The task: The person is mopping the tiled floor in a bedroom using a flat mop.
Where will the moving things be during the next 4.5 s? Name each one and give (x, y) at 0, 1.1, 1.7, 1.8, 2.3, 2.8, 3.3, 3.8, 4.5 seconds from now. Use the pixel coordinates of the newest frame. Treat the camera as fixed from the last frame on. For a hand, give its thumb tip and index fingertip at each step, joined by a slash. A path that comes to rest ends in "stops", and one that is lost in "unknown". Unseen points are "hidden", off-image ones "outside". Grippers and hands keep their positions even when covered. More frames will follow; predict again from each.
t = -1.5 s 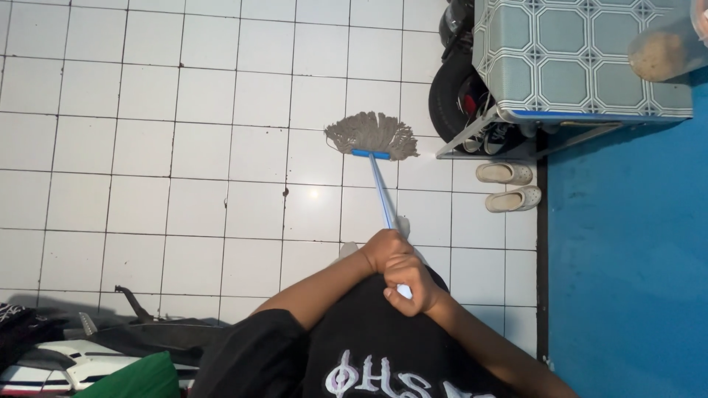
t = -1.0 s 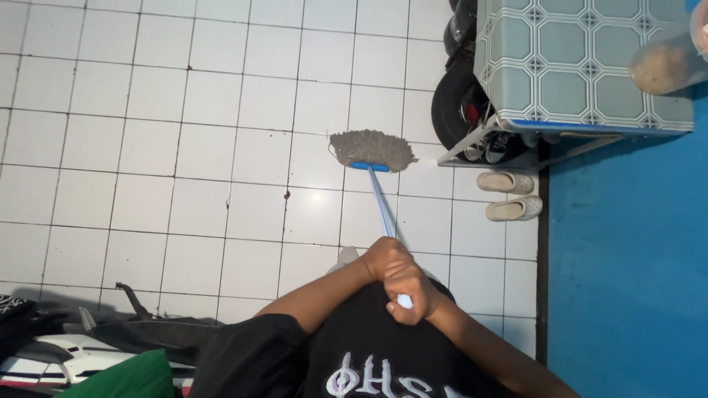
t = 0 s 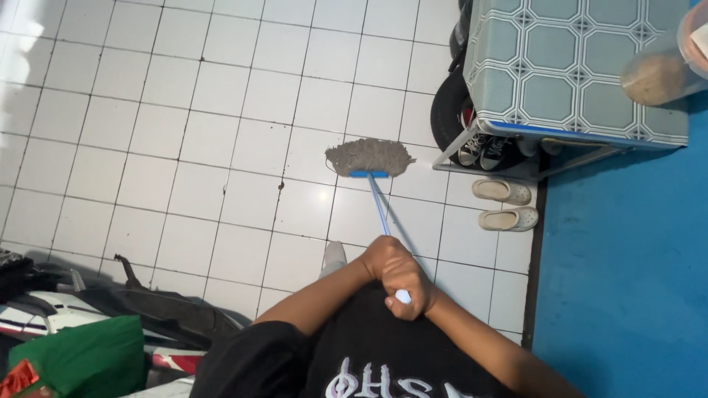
string mop with blue handle: (370, 177) (385, 171) (385, 208) (386, 206) (381, 180) (373, 203) (357, 178) (336, 202) (321, 198)
left hand: (411, 272)/(403, 267) (423, 268)/(417, 260) (435, 297)/(424, 294) (437, 295)/(425, 291) (421, 280)/(415, 275) (415, 307)/(407, 302) (395, 277)/(389, 273) (378, 305)/(368, 300) (358, 301)/(352, 294)
right hand: (391, 301)/(404, 294) (417, 301)/(428, 295) (429, 340)/(441, 331) (430, 337)/(442, 327) (413, 319)/(427, 314) (405, 354)/(421, 342) (371, 311)/(387, 307) (343, 345)/(360, 338) (315, 330)/(328, 331)

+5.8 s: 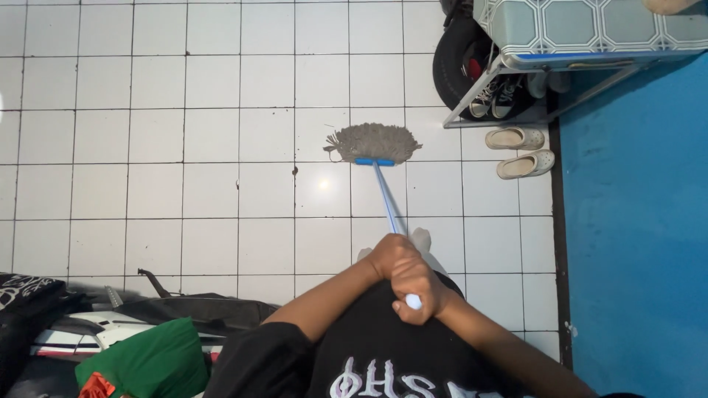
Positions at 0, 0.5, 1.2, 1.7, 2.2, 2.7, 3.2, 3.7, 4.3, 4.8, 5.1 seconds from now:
string mop with blue handle: (375, 166) (375, 160) (375, 147) (395, 186) (405, 165) (425, 197) (426, 172) (456, 207) (455, 185) (477, 205) (468, 176)
left hand: (420, 265)/(410, 265) (419, 257)/(412, 253) (414, 246)/(408, 241) (460, 284)/(451, 278) (455, 257)/(448, 254) (490, 287)/(479, 287) (483, 259)/(475, 256) (517, 298)/(504, 295) (506, 262)/(492, 265) (532, 294)/(521, 292) (504, 261)/(493, 261)
right hand: (400, 303)/(415, 298) (401, 286)/(416, 284) (400, 277)/(413, 272) (456, 317)/(471, 310) (459, 298)/(473, 291) (506, 337)/(519, 327) (504, 303)/(515, 294) (547, 349)/(560, 335) (530, 315)/(544, 306) (559, 339)/(573, 332) (525, 307)/(536, 302)

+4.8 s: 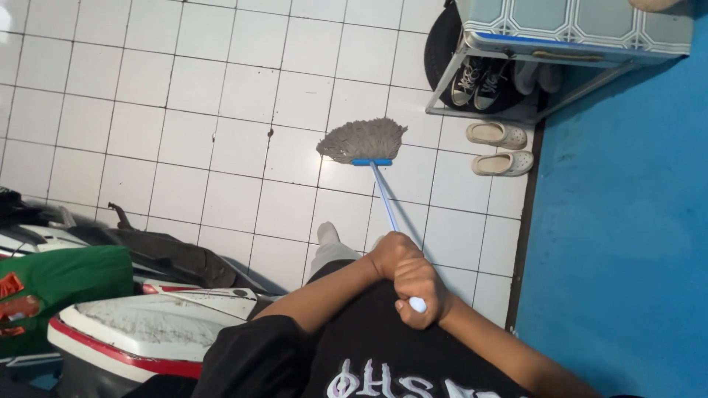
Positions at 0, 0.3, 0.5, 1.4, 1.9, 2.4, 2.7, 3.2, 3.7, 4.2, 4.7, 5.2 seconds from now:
string mop with blue handle: (373, 166) (376, 139) (377, 137) (390, 126) (388, 158) (391, 134) (394, 158) (401, 127) (407, 168) (415, 144) (410, 179) (413, 158)
left hand: (422, 268)/(411, 264) (412, 235)/(401, 234) (411, 235)/(403, 230) (421, 225)/(404, 225) (425, 276)/(414, 269) (427, 232)/(410, 234) (429, 272)/(419, 266) (425, 233)/(410, 233) (440, 285)/(430, 279) (430, 253)/(424, 247) (448, 306)/(437, 297) (435, 268)/(430, 260)
right hand: (404, 302)/(420, 297) (389, 270)/(401, 267) (389, 264)/(403, 263) (390, 254)/(404, 255) (407, 307)/(423, 303) (396, 265)/(410, 265) (410, 302)/(426, 300) (395, 265)/(410, 266) (425, 316)/(442, 314) (411, 280)/(425, 280) (431, 333)/(446, 330) (412, 291)/(429, 289)

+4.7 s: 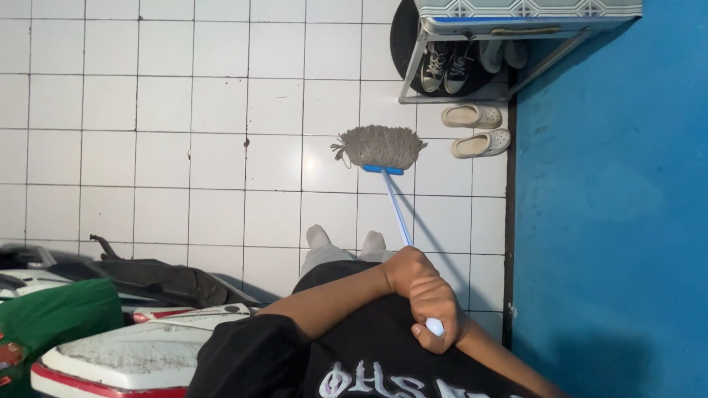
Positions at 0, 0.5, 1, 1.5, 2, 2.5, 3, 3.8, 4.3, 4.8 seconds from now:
string mop with blue handle: (384, 172) (385, 151) (351, 192) (350, 153) (328, 186) (313, 142) (288, 148) (245, 88) (234, 88) (262, 8)
left hand: (439, 294)/(427, 286) (422, 258)/(416, 250) (421, 299)/(410, 292) (409, 254)/(400, 251) (403, 283)/(391, 280) (384, 240)/(371, 244) (363, 241)/(354, 238) (304, 185)/(301, 173) (304, 187)/(292, 188) (310, 126)/(305, 119)
right hand: (420, 325)/(435, 319) (398, 285)/(415, 280) (402, 346)/(417, 333) (392, 298)/(404, 289) (386, 328)/(400, 315) (360, 289)/(374, 279) (328, 271)/(345, 265) (246, 185)/(257, 187) (222, 210)/(237, 207) (257, 117)/(268, 119)

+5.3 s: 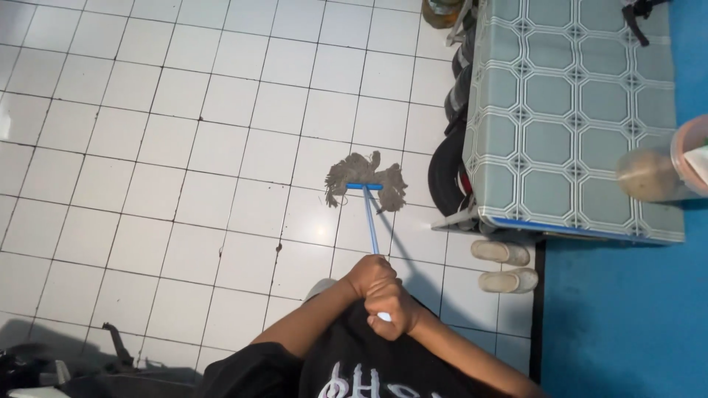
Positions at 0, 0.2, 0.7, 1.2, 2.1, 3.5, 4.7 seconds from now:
string mop with blue handle: (365, 189) (367, 158) (360, 69) (360, 54) outside outside outside
left hand: (397, 282)/(385, 284) (396, 255)/(386, 254) (386, 169)/(382, 160) (385, 157)/(384, 150) (434, 91)/(431, 84) (402, 20)/(400, 20) outside
right hand: (373, 321)/(387, 316) (375, 282)/(392, 277) (374, 158)/(376, 159) (359, 124)/(373, 132) (438, 30)/(436, 32) outside outside

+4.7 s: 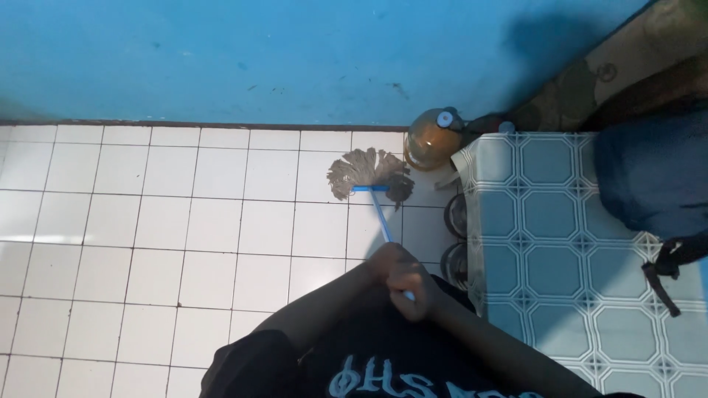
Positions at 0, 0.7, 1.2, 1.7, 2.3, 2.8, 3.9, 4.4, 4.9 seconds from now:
string mop with blue handle: (372, 191) (382, 146) (385, 162) (373, 158) (356, 185) (340, 206) (328, 222) (342, 189) (342, 216)
left hand: (410, 270)/(403, 267) (425, 224)/(419, 224) (431, 247)/(426, 245) (424, 242)/(413, 243) (391, 277)/(385, 273) (378, 301)/(374, 297) (369, 311)/(364, 306) (386, 284)/(378, 282) (407, 292)/(398, 286)
right hand: (387, 293)/(398, 297) (405, 241)/(413, 244) (416, 263)/(423, 266) (398, 256)/(403, 262) (360, 296)/(368, 302) (343, 328)/(353, 331) (329, 345)/(340, 349) (353, 313)/(364, 319) (381, 333)/(387, 332)

